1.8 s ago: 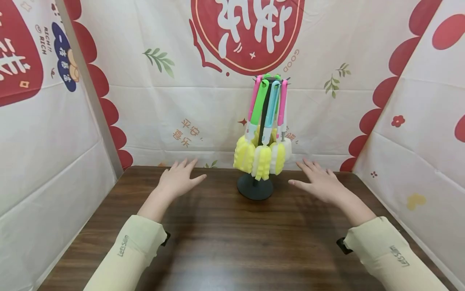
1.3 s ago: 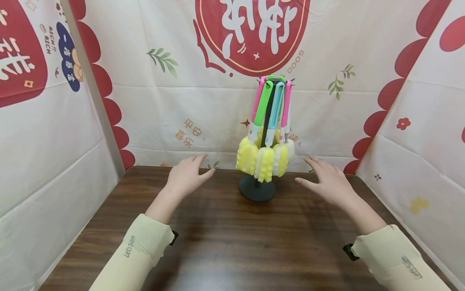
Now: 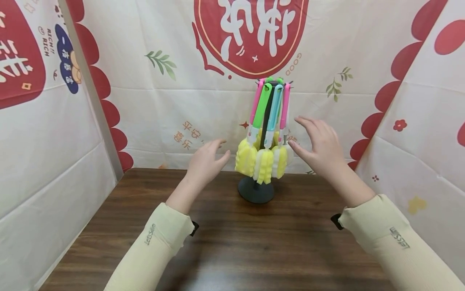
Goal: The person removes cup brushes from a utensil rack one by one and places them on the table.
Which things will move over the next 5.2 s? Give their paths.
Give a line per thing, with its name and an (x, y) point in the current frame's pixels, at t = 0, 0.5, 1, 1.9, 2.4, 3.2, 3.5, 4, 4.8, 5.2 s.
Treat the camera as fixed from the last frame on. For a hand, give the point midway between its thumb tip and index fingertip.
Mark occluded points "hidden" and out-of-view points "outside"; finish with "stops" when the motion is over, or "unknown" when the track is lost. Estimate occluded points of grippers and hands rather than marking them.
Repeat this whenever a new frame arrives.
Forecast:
left hand: (236, 146) (238, 139) (242, 132) (249, 126) (253, 129) (257, 131) (259, 136) stops
right hand: (299, 130) (294, 116) (289, 102) (279, 91) (281, 89) stops

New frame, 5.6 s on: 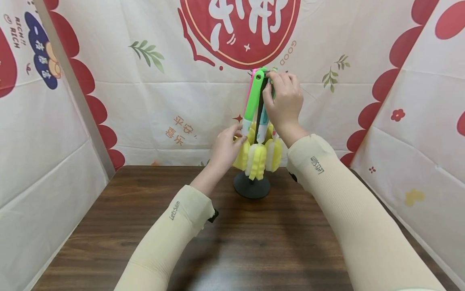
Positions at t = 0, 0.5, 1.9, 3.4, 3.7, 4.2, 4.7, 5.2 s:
green-handled yellow sponge cup brush: (246, 124) (246, 126) (231, 131) (202, 148) (194, 151) (180, 158) (167, 167) (158, 177)
left hand: (253, 132) (253, 135) (238, 140) (209, 159) (201, 161) (187, 169) (175, 177) (165, 185)

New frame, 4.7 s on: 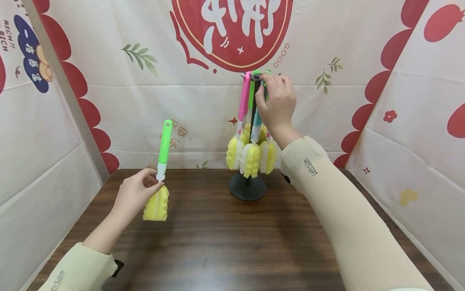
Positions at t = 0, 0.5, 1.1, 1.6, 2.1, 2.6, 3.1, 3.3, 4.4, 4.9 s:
green-handled yellow sponge cup brush: (161, 170) (164, 178) (158, 188) (143, 197) (133, 201) (125, 205) stops
left hand: (169, 180) (159, 188) (149, 197) (140, 205) (133, 208) (128, 211) (124, 212) stops

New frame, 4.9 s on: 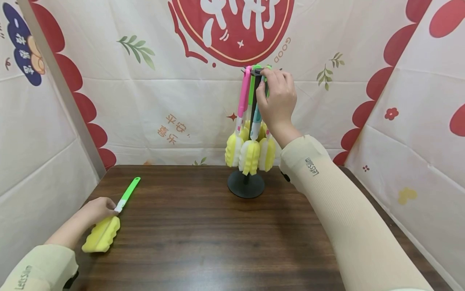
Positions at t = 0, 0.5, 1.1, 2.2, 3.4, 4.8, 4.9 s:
right hand: (270, 75) (270, 75) (270, 76) (269, 79) (286, 68) (285, 75) (284, 76)

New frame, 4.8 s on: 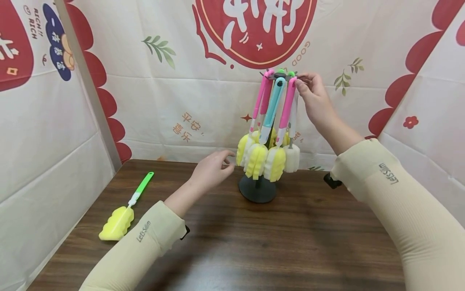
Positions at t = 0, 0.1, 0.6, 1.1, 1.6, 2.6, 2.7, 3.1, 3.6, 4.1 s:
blue-handled yellow and white sponge cup brush: (266, 131) (266, 131) (266, 131) (266, 131) (266, 131) (264, 132) (263, 132) (261, 131) (259, 131) (253, 136)
left hand: (242, 161) (243, 160) (245, 161) (247, 159) (248, 160) (258, 162) (257, 162) (255, 163) (254, 163) (248, 166)
right hand: (304, 79) (304, 79) (299, 82) (294, 75) (288, 78) stops

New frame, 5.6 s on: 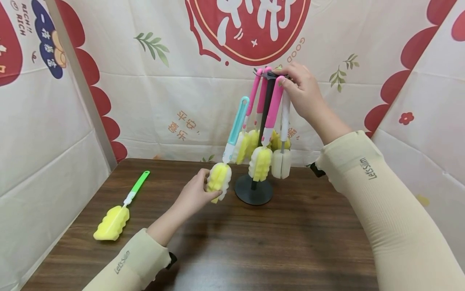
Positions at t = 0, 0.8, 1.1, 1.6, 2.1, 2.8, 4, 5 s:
blue-handled yellow and white sponge cup brush: (229, 150) (203, 153) (197, 154) (187, 156) (177, 162) (168, 175) (156, 194) (148, 204)
left hand: (224, 183) (203, 187) (196, 188) (186, 191) (175, 196) (164, 207) (149, 226) (141, 233)

